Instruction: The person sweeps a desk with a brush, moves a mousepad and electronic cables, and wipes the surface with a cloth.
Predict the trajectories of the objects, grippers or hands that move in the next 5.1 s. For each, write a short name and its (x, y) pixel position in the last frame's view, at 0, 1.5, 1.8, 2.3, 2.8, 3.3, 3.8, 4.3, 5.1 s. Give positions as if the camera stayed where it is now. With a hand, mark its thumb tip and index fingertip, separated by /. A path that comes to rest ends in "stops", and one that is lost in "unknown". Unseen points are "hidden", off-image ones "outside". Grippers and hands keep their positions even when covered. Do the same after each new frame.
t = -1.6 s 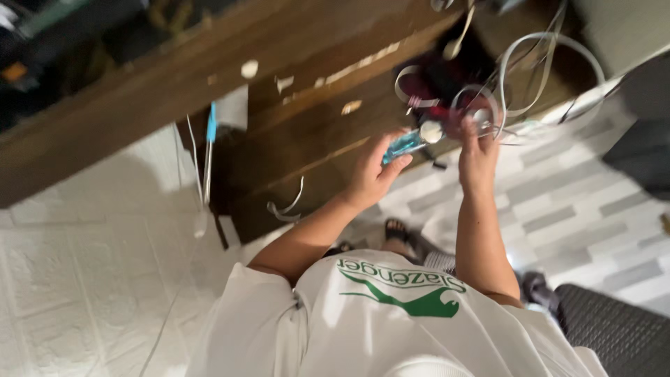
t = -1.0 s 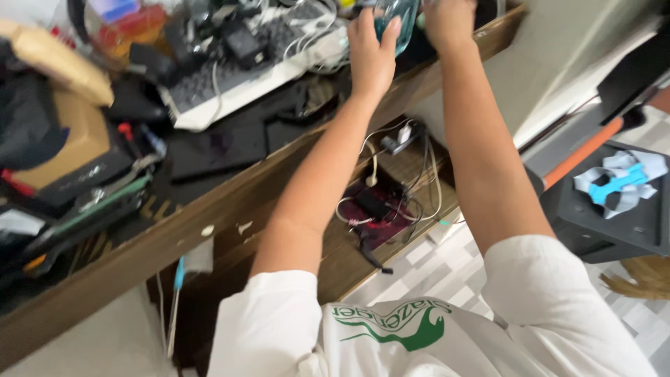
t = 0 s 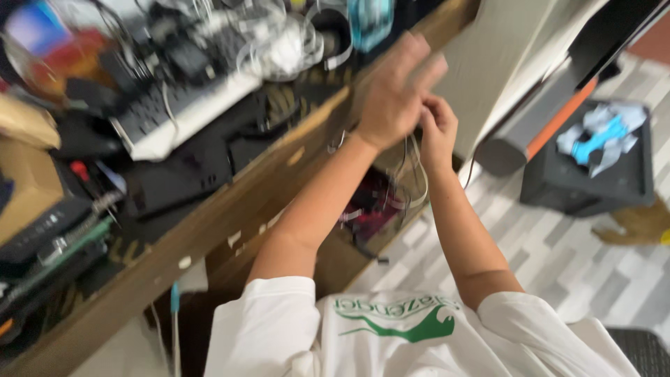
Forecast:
blue hand brush with white bristles: (175, 304) (214, 270) (223, 246) (261, 237) (247, 225) (235, 216) (265, 202) (273, 202) (289, 192)
left hand: (421, 91)/(432, 61) (271, 276)/(266, 273) (246, 236)/(233, 226) (268, 263)/(268, 254) (246, 202)/(245, 201) (228, 240)/(228, 236) (239, 225)/(239, 216) (241, 225)/(248, 222) (261, 195)/(264, 196)
right hand: (422, 109)/(418, 99) (286, 292)/(281, 279) (299, 275)/(296, 263) (320, 293)/(318, 284) (317, 301)/(315, 290) (322, 302)/(321, 290) (322, 302)/(324, 288) (326, 302)/(328, 289) (328, 299)/(330, 286)

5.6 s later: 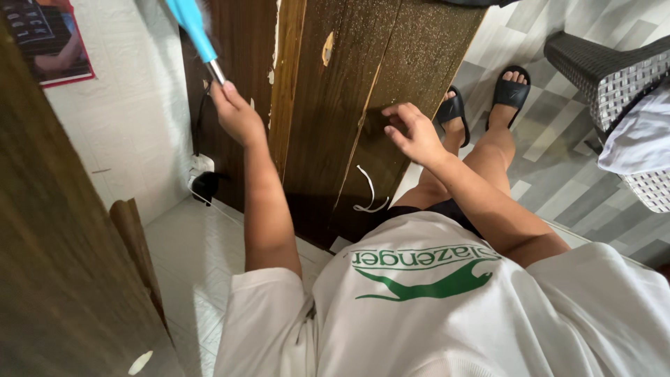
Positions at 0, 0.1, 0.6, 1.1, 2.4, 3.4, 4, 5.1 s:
blue hand brush with white bristles: (199, 39) (211, 42) (239, 103) (280, 118) (269, 20) outside outside outside
left hand: (229, 83)/(227, 76) (230, 86)/(233, 81) (272, 142)/(275, 136) (343, 182)/(335, 168) (323, 167)/(325, 160) (299, 18)/outside (351, 143)/(333, 116) (415, 108)/(411, 95)
right hand: (387, 130)/(386, 114) (388, 132)/(386, 115) (378, 137)/(376, 121) (316, 157)/(319, 154) (278, 64)/(283, 70) outside (306, 48)/(309, 49) (405, 80)/(412, 32)

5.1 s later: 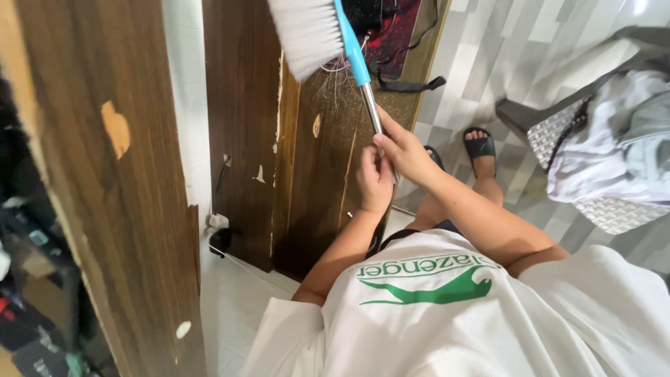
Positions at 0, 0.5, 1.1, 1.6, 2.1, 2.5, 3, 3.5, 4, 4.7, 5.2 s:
blue hand brush with white bristles: (355, 58) (334, 50) (301, 38) (316, 33) (298, 78) (403, 82) (475, 88) (471, 88) (396, 176) (407, 174) (407, 174)
black power adapter with cord: (364, 15) (364, 15) (364, 15) (364, 15) (364, 15) (364, 15) (364, 15) (364, 15) (364, 15) (384, 124) (385, 129)
short white cable with pink charm: (335, 69) (335, 69) (335, 69) (335, 69) (335, 69) (335, 69) (303, 100) (291, 117) (301, 140) (334, 150) (334, 150)
left hand: (389, 157)/(385, 147) (373, 168)/(366, 152) (369, 163)/(366, 151) (370, 166)/(367, 155) (361, 168)/(358, 158) (360, 134)/(357, 128) (350, 91)/(343, 89) (335, 118)/(327, 110) (338, 98)/(324, 82) (390, 129)/(374, 105) (403, 139)/(382, 110)
right hand: (376, 136)/(376, 100) (377, 9)/(374, 27) (364, 90)/(365, 98) (367, 89)/(355, 65) (357, 116)/(340, 88) (448, 148)/(445, 130) (485, 161)/(487, 147) (481, 158)/(484, 144) (463, 181)/(449, 165) (461, 151)/(450, 135) (460, 90)/(458, 72)

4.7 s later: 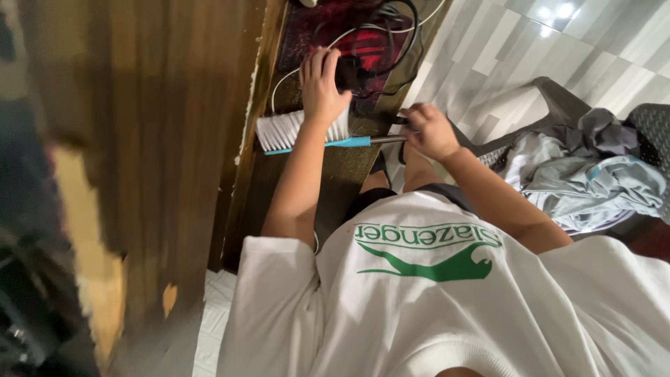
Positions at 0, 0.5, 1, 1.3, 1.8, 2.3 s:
black power adapter with cord: (345, 73) (347, 77) (332, 90) (336, 89) (350, 92) (347, 84)
left hand: (345, 87)/(336, 52) (357, 100)/(344, 60) (344, 83)/(337, 64) (343, 76)/(342, 55) (354, 77)/(365, 69) (344, 72)/(358, 45)
right hand: (406, 132)/(402, 113) (424, 69)/(428, 49) (430, 61)/(430, 57) (427, 51)/(429, 51) (447, 34)/(449, 29) (456, 28)/(463, 33)

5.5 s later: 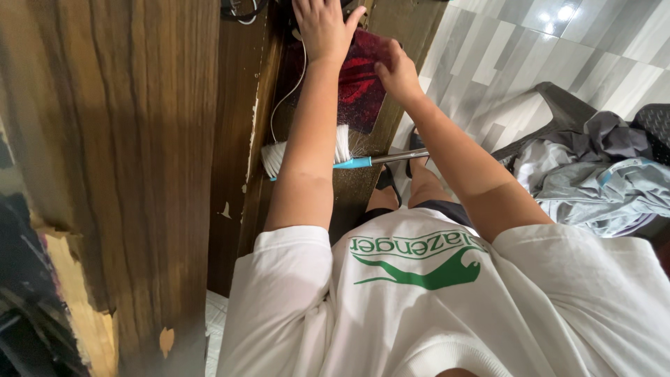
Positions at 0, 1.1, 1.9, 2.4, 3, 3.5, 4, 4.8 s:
blue hand brush with white bristles: (351, 163) (377, 184) (439, 162) (451, 170) (459, 174) (452, 177) (473, 161) (326, 171)
red and black mousepad: (345, 82) (345, 82) (345, 82) (345, 82) (345, 82) (333, 86) (381, 110) (415, 191)
short white cable with pink charm: (281, 103) (281, 103) (334, 118) hidden hidden hidden hidden hidden
right hand: (377, 65)/(382, 41) (446, 179)/(449, 172) (461, 180)/(460, 184) (462, 177)/(459, 180) (462, 177)/(460, 181) (464, 181)/(462, 183) (481, 180)/(479, 180) (379, 169)/(379, 157)

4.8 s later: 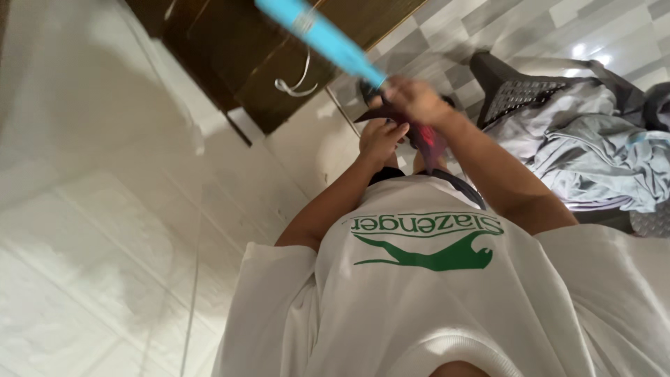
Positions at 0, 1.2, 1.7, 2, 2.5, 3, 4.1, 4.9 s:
blue hand brush with white bristles: (351, 61) (259, 76) (436, 12) outside (411, 8) (527, 32) (388, 66) (416, 56)
red and black mousepad: (414, 128) (326, 136) (346, 105) (355, 135) (346, 86) (321, 78) (260, 109) (260, 109)
small white cord tie: (298, 84) (298, 84) (324, 83) (341, 88) (276, 116) (193, 153) (193, 153) hidden
left hand: (406, 126)/(405, 134) (328, 116)/(322, 119) (347, 105)/(345, 107) (361, 104)/(357, 105) (314, 66)/(319, 62) (288, 77)/(270, 68) outside outside
right hand: (388, 90)/(391, 76) (297, 93)/(297, 86) (438, 56)/(434, 59) (388, 37)/(390, 22) (426, 63)/(430, 53) (484, 84)/(485, 80) (413, 102)/(416, 84) (427, 102)/(434, 88)

